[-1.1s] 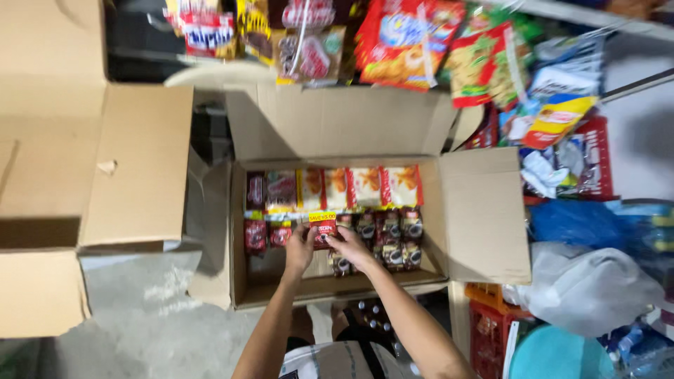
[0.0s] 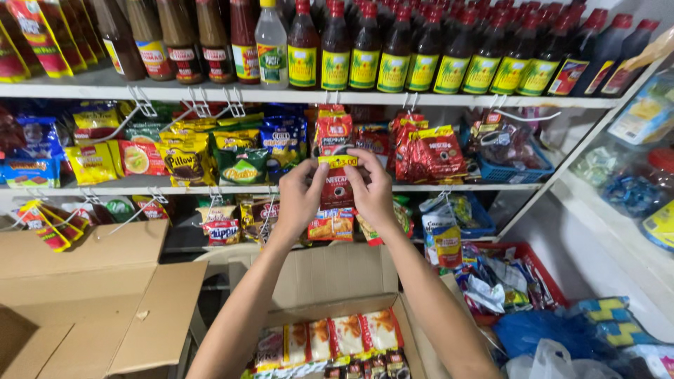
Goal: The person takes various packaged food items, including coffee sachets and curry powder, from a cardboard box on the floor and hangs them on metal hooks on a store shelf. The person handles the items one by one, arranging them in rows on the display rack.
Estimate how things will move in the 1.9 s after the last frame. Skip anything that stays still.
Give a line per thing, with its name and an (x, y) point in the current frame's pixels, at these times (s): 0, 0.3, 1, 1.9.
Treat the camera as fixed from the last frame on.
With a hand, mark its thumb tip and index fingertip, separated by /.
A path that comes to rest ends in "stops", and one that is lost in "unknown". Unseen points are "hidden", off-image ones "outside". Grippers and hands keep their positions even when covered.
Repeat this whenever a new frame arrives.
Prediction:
red Nescafe coffee sachet pack with yellow top: (337, 183) (334, 146) (334, 131) (339, 149)
left hand: (325, 165)/(325, 167) (323, 123)/(321, 129) (333, 141)/(320, 114) (326, 191)/(305, 164)
right hand: (346, 167)/(349, 151) (344, 130)/(346, 113) (341, 133)/(341, 115) (349, 190)/(364, 170)

